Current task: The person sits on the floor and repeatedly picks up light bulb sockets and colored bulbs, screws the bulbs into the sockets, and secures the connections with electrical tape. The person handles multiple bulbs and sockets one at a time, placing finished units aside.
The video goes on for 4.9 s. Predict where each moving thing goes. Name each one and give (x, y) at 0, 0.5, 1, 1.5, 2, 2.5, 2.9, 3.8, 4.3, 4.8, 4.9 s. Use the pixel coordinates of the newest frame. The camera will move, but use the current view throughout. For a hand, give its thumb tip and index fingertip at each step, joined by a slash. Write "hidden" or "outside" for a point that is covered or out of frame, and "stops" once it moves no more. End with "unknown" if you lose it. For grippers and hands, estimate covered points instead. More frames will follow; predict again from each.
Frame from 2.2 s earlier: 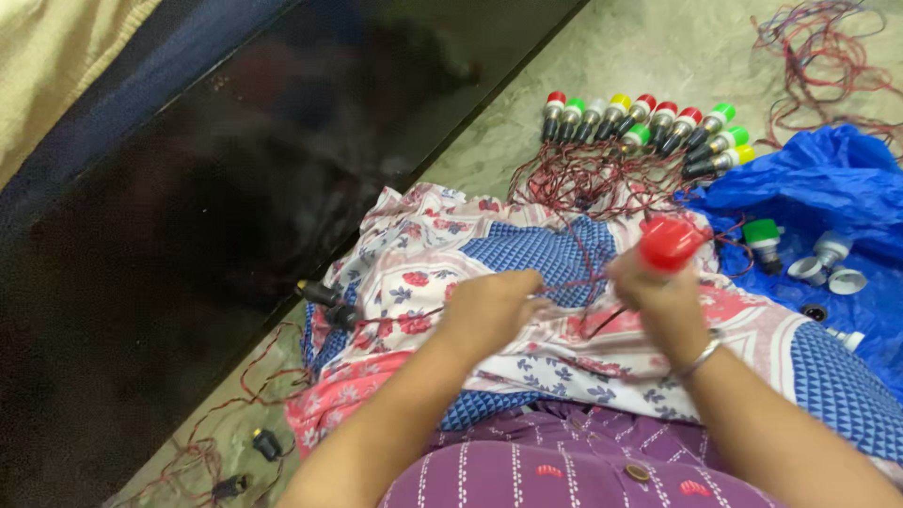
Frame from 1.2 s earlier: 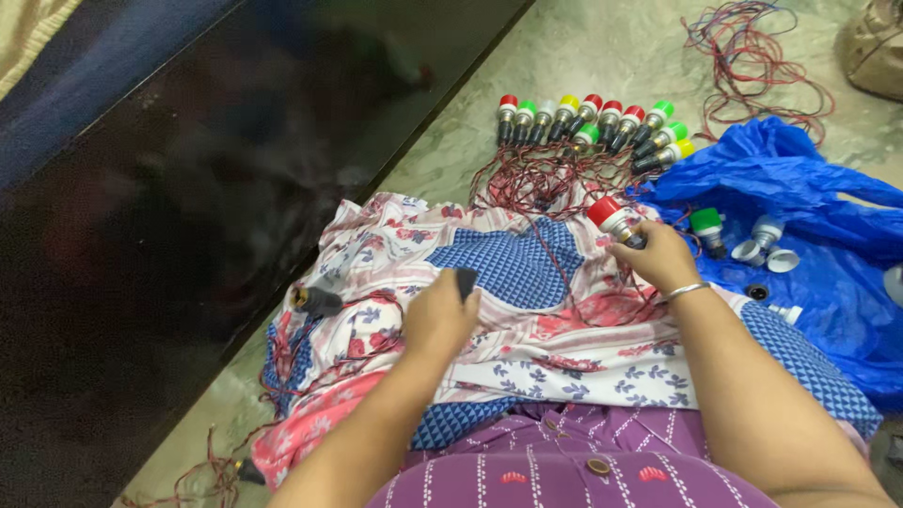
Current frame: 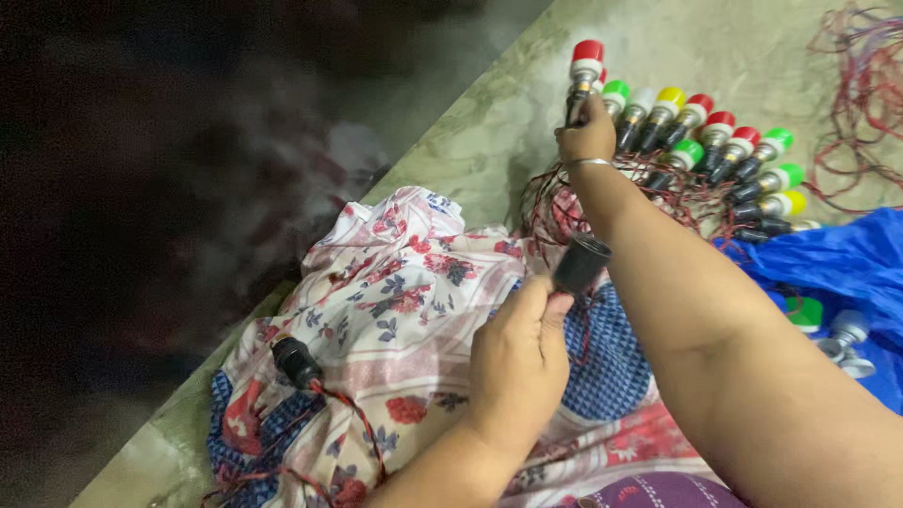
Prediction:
red bulb in black socket: (584, 73) (563, 93) (554, 126) (554, 126) (554, 126) (554, 126) (554, 126) (554, 126) (554, 126) hidden hidden
black socket housing on wire: (580, 264) (568, 277) (591, 305) (634, 368) (647, 368) (649, 367) (654, 372) (671, 375) (659, 354) (643, 354) (642, 350)
green bulb with holder base: (801, 315) (801, 315) (801, 315) (801, 315) (801, 315) (801, 315) (783, 302) (841, 380) (815, 353) (795, 358) (798, 354)
left hand: (560, 295)/(554, 287) (545, 295)/(553, 276) (561, 334)/(566, 301) (636, 389)/(610, 351) (650, 392)/(638, 353) (652, 385)/(642, 352) (659, 389)/(647, 352) (672, 400)/(661, 357) (664, 376)/(654, 352) (654, 372)/(651, 350) (652, 371)/(651, 346)
right hand: (566, 126)/(574, 106) (536, 140)/(544, 129) (616, 343)/(617, 327) (810, 352)/(816, 346) (785, 365)/(802, 360) (808, 344)/(850, 332) (765, 304)/(788, 271) (801, 314)/(780, 319) (770, 312)/(761, 317) (742, 325)/(753, 314) (741, 333)/(761, 299)

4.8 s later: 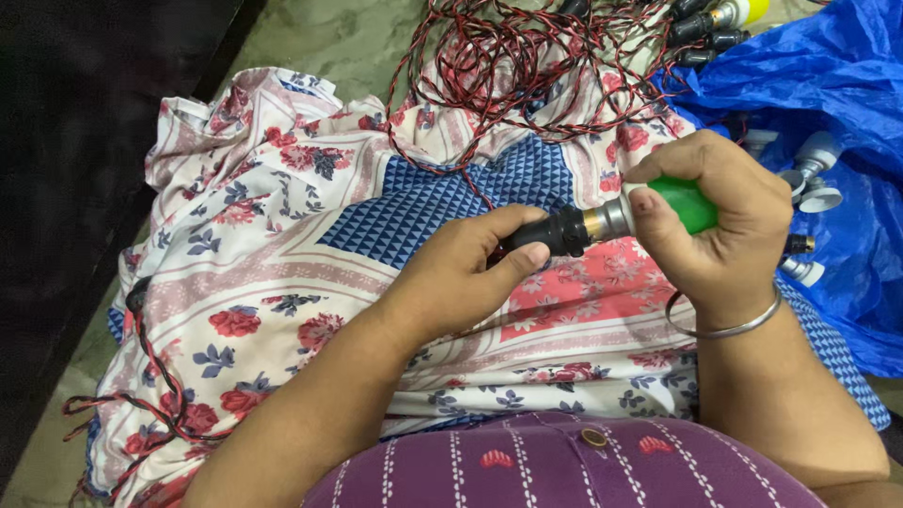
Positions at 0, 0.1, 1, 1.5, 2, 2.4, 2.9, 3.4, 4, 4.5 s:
black socket housing on wire: (536, 237) (535, 232) (551, 254) (539, 230) (532, 218) (530, 224) (550, 212) (553, 222) (559, 222) (564, 231)
green bulb with holder base: (660, 209) (659, 202) (657, 207) (636, 187) (611, 164) (623, 166) (628, 164) (655, 165) (647, 165) (659, 162)
left hand: (543, 254)/(549, 232) (542, 253)/(548, 227) (549, 263)/(568, 274) (545, 257)/(538, 207) (543, 248)/(519, 174) (524, 249)/(520, 227) (525, 240)/(531, 208) (544, 245)/(564, 214) (549, 250)/(545, 197) (551, 244)/(579, 223)
right hand: (632, 186)/(649, 173) (628, 195)/(657, 153) (601, 273)/(597, 222) (582, 235)/(584, 196) (582, 195)/(577, 185) (581, 208)/(580, 179) (605, 188)/(590, 197) (608, 220)/(588, 167) (595, 196)/(580, 190) (634, 215)/(595, 164)

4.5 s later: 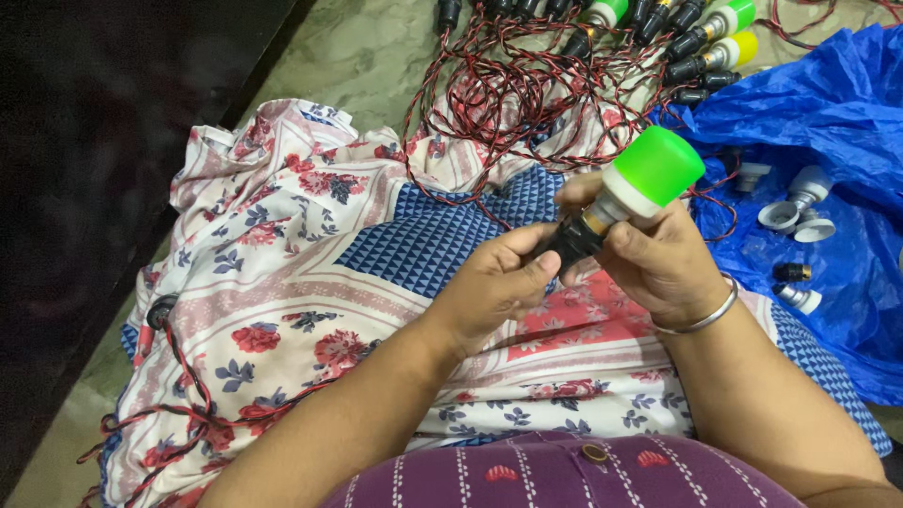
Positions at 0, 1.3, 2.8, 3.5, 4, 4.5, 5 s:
black socket housing on wire: (563, 246) (536, 244) (546, 243) (563, 247) (552, 241) (548, 247) (544, 249)
green bulb with holder base: (643, 179) (637, 192) (604, 168) (619, 158) (605, 155) (617, 177) (621, 166)
left hand: (551, 257)/(577, 238) (545, 261)/(548, 222) (557, 265)/(568, 244) (545, 245)/(571, 250) (545, 250)/(562, 225) (560, 256)/(574, 233) (558, 265)/(568, 223)
right hand: (625, 228)/(588, 184) (589, 240)/(591, 197) (577, 220)/(567, 198) (590, 246)/(554, 211) (573, 248)/(545, 209) (604, 224)/(561, 200) (606, 216)/(567, 204)

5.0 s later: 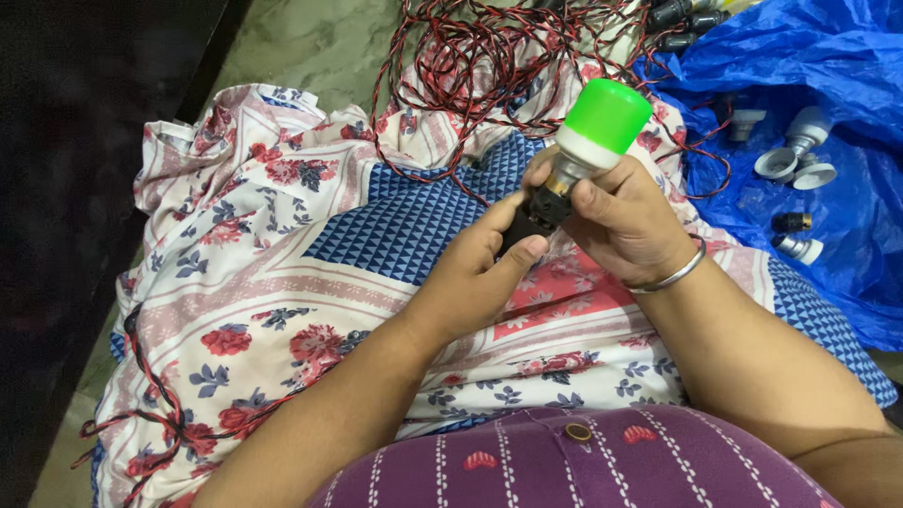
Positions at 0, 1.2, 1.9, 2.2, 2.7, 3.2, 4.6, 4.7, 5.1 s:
black socket housing on wire: (525, 229) (476, 246) (484, 258) (479, 254) (482, 253) (477, 260) (498, 268) (488, 271) (458, 264)
green bulb with holder base: (598, 131) (484, 174) (472, 184) (471, 184) (496, 186) (484, 185) (510, 173) (497, 175) (464, 180)
black electrical tape roll: hidden hidden hidden hidden hidden hidden outside (846, 162) (531, 237)
white tape roll: hidden outside outside outside outside outside hidden hidden (901, 238)
blue plastic bag: (807, 155) (807, 155) (896, 192) outside (863, 170) stops
left hand: (542, 244)/(550, 198) (507, 251)/(490, 193) (483, 234)/(493, 206) (480, 217)/(477, 188) (489, 233)/(476, 166) (477, 240)/(501, 237) (508, 236)/(540, 227) (504, 235)/(531, 225) (504, 253)/(508, 232)
right hand: (585, 189)/(545, 178) (495, 228)/(487, 198) outside outside (884, 230)/outside (877, 228)/outside (853, 212)/(888, 203) (808, 191)/(835, 172) (549, 248)/(533, 211)

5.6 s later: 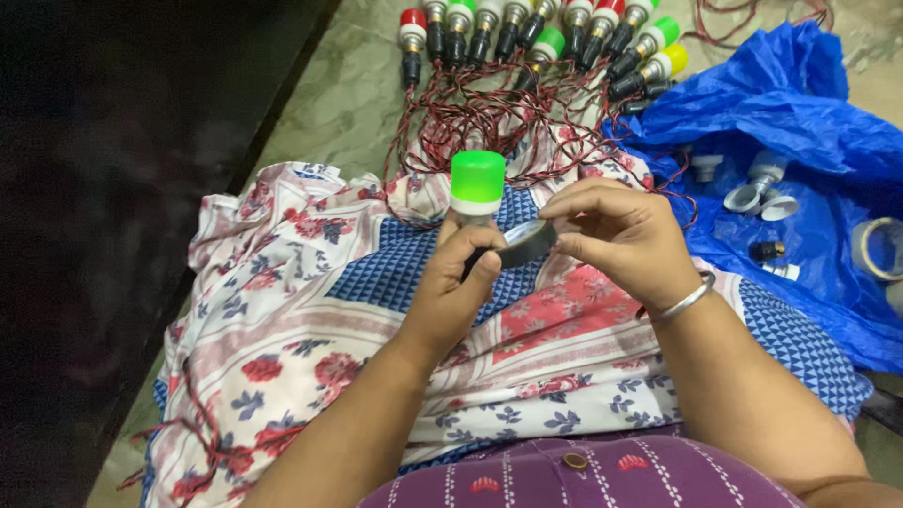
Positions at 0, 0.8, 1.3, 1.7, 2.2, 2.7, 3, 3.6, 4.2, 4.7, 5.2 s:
black socket housing on wire: (473, 262) (472, 262) (470, 245) (441, 227) (457, 242) (479, 247) (483, 250) (495, 253) (495, 247) (499, 239) (503, 235)
green bulb with holder base: (477, 188) (504, 226) (495, 200) (453, 165) (451, 168) (488, 177) (479, 166) (549, 209) (570, 196) (574, 190) (575, 189)
black electrical tape roll: (523, 244) (538, 258) (531, 238) (486, 201) (498, 209) (529, 243) (579, 229) (557, 270) (564, 264) (559, 265) (554, 270)
left hand: (503, 257)/(505, 254) (516, 284)/(520, 265) (516, 264)/(510, 246) (496, 223)/(478, 215) (498, 230)/(487, 225) (504, 238)/(516, 231) (490, 226)/(503, 210) (514, 261)/(493, 206) (516, 269)/(483, 202) (512, 253)/(501, 219) (520, 250)/(500, 203)
right hand: (555, 245)/(547, 215) (576, 237)/(568, 215) (577, 228)/(585, 210) (581, 271)/(584, 260) (555, 222)/(562, 168) (538, 246)/(527, 216) (581, 214)/(566, 198) (527, 255)/(520, 226) (539, 238)/(530, 209) (539, 228)/(533, 213) (540, 222)/(534, 210)

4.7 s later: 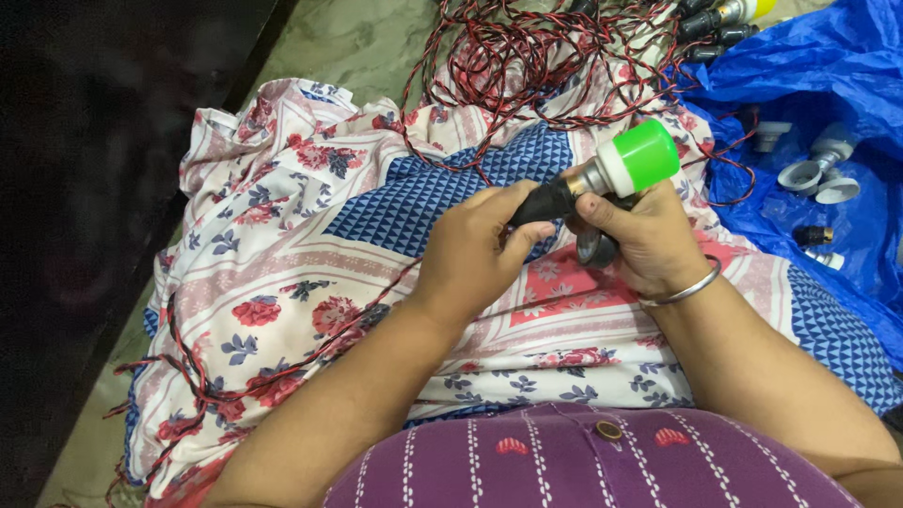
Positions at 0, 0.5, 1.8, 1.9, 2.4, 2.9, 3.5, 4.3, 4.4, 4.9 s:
black socket housing on wire: (535, 209) (541, 205) (515, 209) (509, 205) (511, 205) (513, 208) (516, 209) (507, 207) stops
green bulb with holder base: (631, 161) (633, 159) (549, 126) (535, 116) (531, 114) (537, 117) (546, 120) (529, 115) stops
black electrical tape roll: (597, 244) (592, 250) (601, 234) (615, 242) (584, 240) (595, 225) (582, 212) (561, 195) stops
left hand: (550, 227)/(541, 187) (559, 224)/(545, 168) (507, 164)/(537, 179) (499, 159)/(529, 172) (498, 160)/(529, 171) (502, 163)/(532, 174) (506, 165)/(538, 167) (492, 159)/(533, 163) stops
right hand: (581, 201)/(573, 183) (584, 195)/(576, 179) (586, 204)/(587, 186) (594, 213)/(598, 198) (570, 230)/(565, 229) (564, 220)/(543, 196) (576, 183)/(562, 161) (572, 195)/(576, 140) (570, 200)/(571, 138) (589, 200)/(589, 153)

